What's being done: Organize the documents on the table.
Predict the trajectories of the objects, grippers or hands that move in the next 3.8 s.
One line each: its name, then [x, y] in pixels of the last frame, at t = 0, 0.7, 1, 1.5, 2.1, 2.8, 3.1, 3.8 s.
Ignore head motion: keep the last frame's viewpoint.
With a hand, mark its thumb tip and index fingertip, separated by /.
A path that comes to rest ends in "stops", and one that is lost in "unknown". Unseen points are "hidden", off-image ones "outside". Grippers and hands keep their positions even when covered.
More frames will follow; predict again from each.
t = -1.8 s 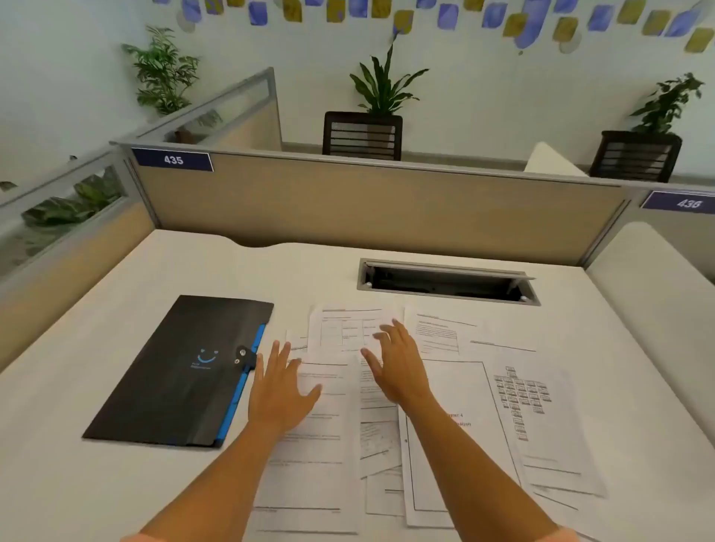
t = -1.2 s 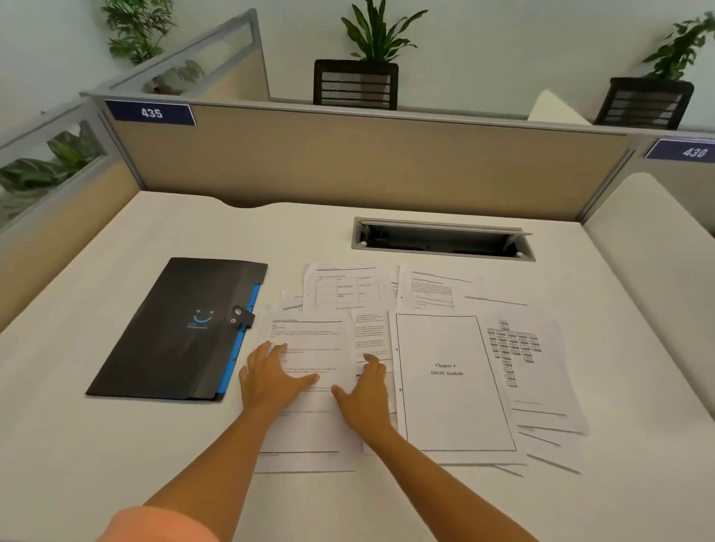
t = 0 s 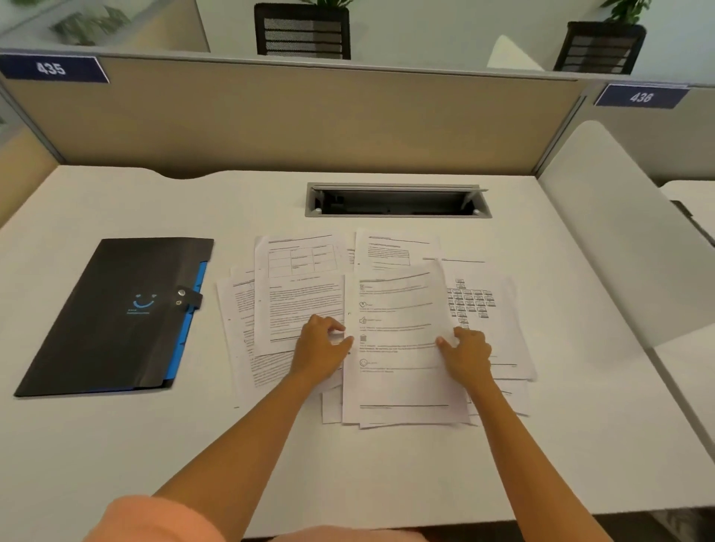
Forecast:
stack of printed papers: [400, 341] [432, 329] [469, 318] [477, 317] [395, 282] [321, 296] [321, 297] [303, 282]
left hand: [353, 338]/[346, 331] [390, 316]/[383, 312] [433, 310]/[425, 301] [444, 306]/[424, 299] [366, 271]/[376, 261] [283, 302]/[255, 300] [274, 291]/[253, 299] [278, 281]/[275, 271]
right hand: [438, 338]/[450, 337] [461, 325]/[464, 329] [494, 312]/[515, 310] [504, 318]/[518, 315] [434, 293]/[452, 287] [351, 327]/[362, 304] [351, 312]/[386, 289] [338, 293]/[368, 277]

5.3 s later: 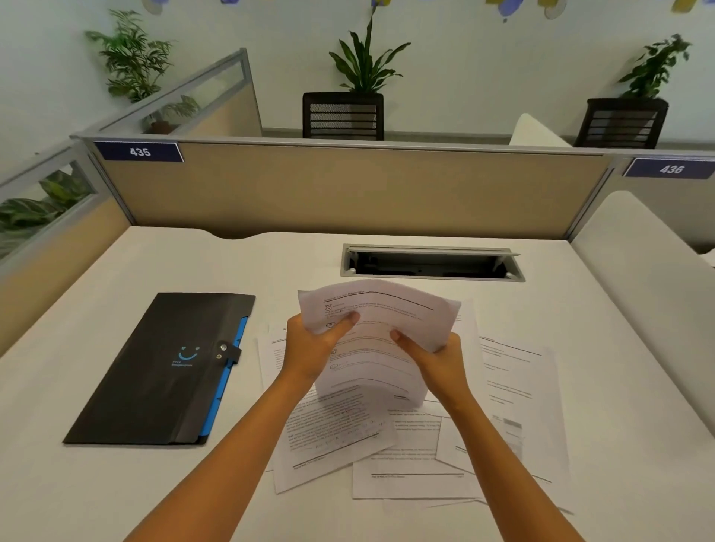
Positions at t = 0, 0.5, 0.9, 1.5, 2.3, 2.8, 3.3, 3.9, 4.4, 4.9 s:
stack of printed papers: [374, 341] [375, 344] [371, 337] [324, 405] [330, 387] [408, 358] [432, 361] [434, 344] [436, 294] [432, 332]
left hand: [355, 312]/[344, 295] [357, 334]/[341, 313] [351, 341]/[337, 331] [295, 393]/[284, 394] [292, 377]/[279, 373] [366, 360]/[366, 349] [392, 354]/[391, 343] [395, 346]/[400, 332] [411, 302]/[397, 287] [416, 301]/[404, 283]
right hand: [395, 331]/[408, 311] [392, 354]/[404, 334] [390, 358]/[399, 344] [346, 389]/[358, 379] [358, 375]/[378, 350] [441, 359]/[449, 356] [463, 361]/[483, 357] [453, 350]/[462, 347] [452, 319]/[463, 303] [453, 326]/[464, 308]

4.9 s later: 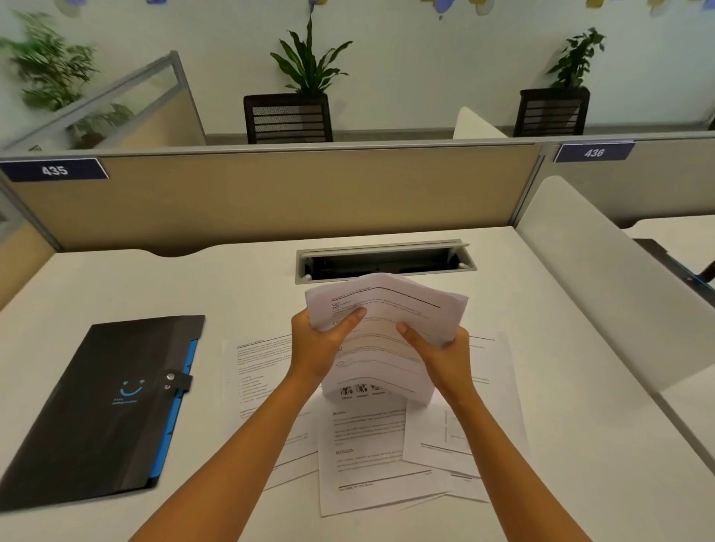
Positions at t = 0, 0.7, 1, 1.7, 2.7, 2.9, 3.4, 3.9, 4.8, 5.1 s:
stack of printed papers: [382, 335] [390, 350] [388, 355] [404, 382] [470, 402] [456, 397] [387, 403] [378, 417] [380, 411] [378, 380]
left hand: [361, 306]/[348, 289] [369, 340]/[354, 317] [368, 350]/[354, 326] [386, 366]/[378, 354] [427, 383]/[422, 377] [411, 383]/[395, 375] [353, 392]/[328, 388] [345, 399]/[320, 390] [353, 381]/[351, 378] [344, 364]/[348, 357]
right hand: [402, 326]/[413, 307] [404, 355]/[419, 332] [401, 365]/[417, 338] [430, 374]/[436, 371] [499, 396]/[506, 400] [484, 389]/[503, 375] [416, 393]/[421, 387] [405, 413]/[414, 400] [410, 407]/[421, 396] [413, 383]/[428, 362]

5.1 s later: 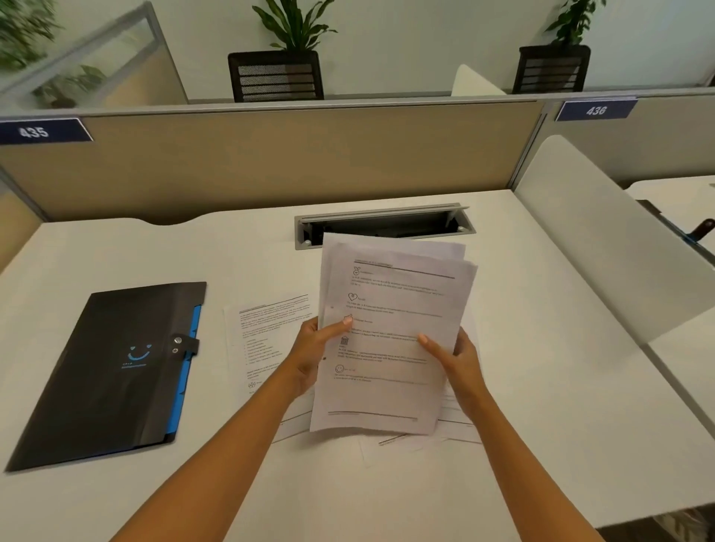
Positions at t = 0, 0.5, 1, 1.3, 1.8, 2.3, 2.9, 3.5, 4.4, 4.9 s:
stack of printed papers: [385, 335] [378, 282] [379, 311] [380, 317] [381, 317] [382, 314] [383, 307] [380, 317] [381, 319] [361, 310]
left hand: [353, 320]/[356, 314] [345, 270]/[339, 256] [353, 268]/[344, 256] [362, 287]/[350, 270] [325, 254]/[335, 275] [322, 249]/[339, 268] [355, 262]/[344, 254] [352, 276]/[342, 259] [357, 304]/[347, 285] [337, 315]/[332, 308]
right hand: [420, 336]/[433, 318] [408, 286]/[417, 273] [406, 291]/[420, 272] [402, 312]/[418, 289] [403, 318]/[419, 291] [405, 312]/[418, 289] [410, 301]/[420, 277] [427, 290]/[418, 290] [395, 319]/[411, 295] [383, 302]/[389, 304]

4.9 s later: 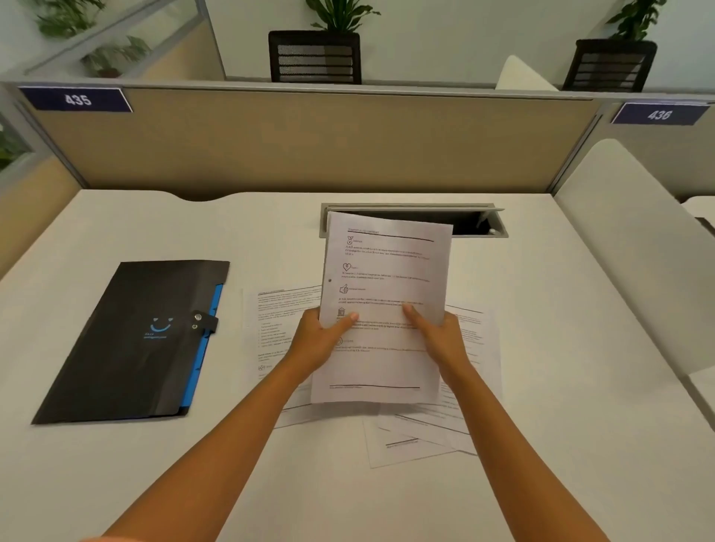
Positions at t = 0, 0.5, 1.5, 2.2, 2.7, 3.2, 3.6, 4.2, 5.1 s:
stack of printed papers: [382, 307] [310, 297] [328, 297] [319, 325] [331, 330] [341, 333] [361, 333] [377, 321] [371, 310]
few mostly blank printed sheets: [430, 374] [399, 336] [443, 368] [473, 338] [457, 303] [446, 293] [390, 322] [378, 318] [370, 311]
left hand: [356, 311]/[352, 302] [288, 300]/[282, 299] [311, 303]/[304, 300] [293, 322]/[284, 317] [305, 331]/[298, 323] [321, 333]/[318, 326] [332, 318]/[337, 317] [351, 317]/[338, 309] [351, 298]/[333, 271]
right hand: [405, 303]/[411, 305] [389, 334]/[440, 323] [468, 376]/[500, 379] [504, 349]/[523, 341] [478, 322]/[476, 315] [463, 315]/[460, 306] [423, 323]/[426, 308] [395, 326]/[405, 308] [393, 309]/[405, 281]

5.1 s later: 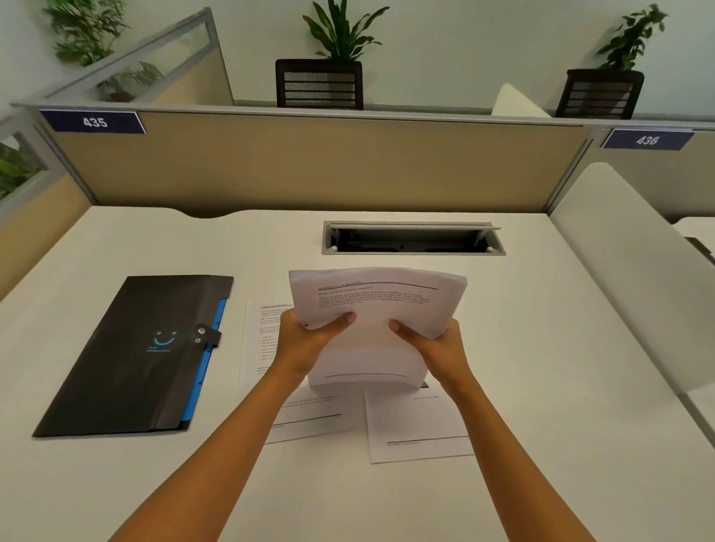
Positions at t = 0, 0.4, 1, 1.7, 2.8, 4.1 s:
stack of printed papers: [372, 324] [373, 329] [370, 321] [318, 293] [219, 291] [152, 312]
few mostly blank printed sheets: [372, 324] [373, 329] [370, 321] [318, 293] [219, 291] [152, 312]
sheets with device pictures: [416, 397] [416, 397] [416, 397] [417, 381] [302, 374] [350, 334]
left hand: [354, 312]/[336, 286] [354, 328]/[337, 301] [349, 326]/[330, 314] [306, 299]/[282, 303] [206, 312]/[198, 308] [159, 324]/[140, 341]
right hand: [394, 323]/[405, 296] [388, 340]/[401, 309] [389, 336]/[395, 324] [423, 385]/[478, 353] [348, 351]/[354, 358] [386, 345]/[391, 341]

